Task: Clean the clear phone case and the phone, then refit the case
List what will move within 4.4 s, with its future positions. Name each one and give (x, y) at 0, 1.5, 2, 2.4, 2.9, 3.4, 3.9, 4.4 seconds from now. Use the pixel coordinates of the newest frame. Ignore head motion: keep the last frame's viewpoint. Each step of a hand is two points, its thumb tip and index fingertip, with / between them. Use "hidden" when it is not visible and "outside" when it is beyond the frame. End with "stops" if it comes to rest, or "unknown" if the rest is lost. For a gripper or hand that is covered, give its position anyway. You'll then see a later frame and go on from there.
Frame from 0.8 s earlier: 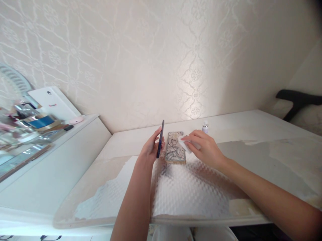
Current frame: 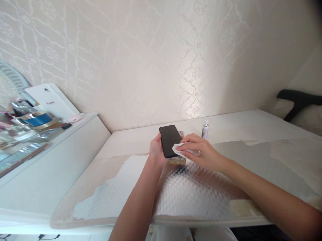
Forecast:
black smartphone: (171, 140) (181, 154) (180, 152) (184, 158) (178, 148) (182, 148) (185, 149) (186, 156)
white cleaning wipe: (178, 149) (178, 143) (174, 153) (182, 134) (186, 132) (181, 142) (194, 127) (184, 130)
left hand: (163, 132)/(177, 131) (174, 137)/(185, 140) (174, 138)/(182, 140) (181, 138)/(195, 144) (172, 135)/(184, 136) unknown
right hand: (183, 152)/(175, 151) (181, 145)/(174, 148) (180, 155)/(171, 160) (185, 135)/(179, 136) (191, 133)/(183, 133) (188, 146)/(179, 142) (200, 128)/(194, 122) (191, 135)/(184, 128)

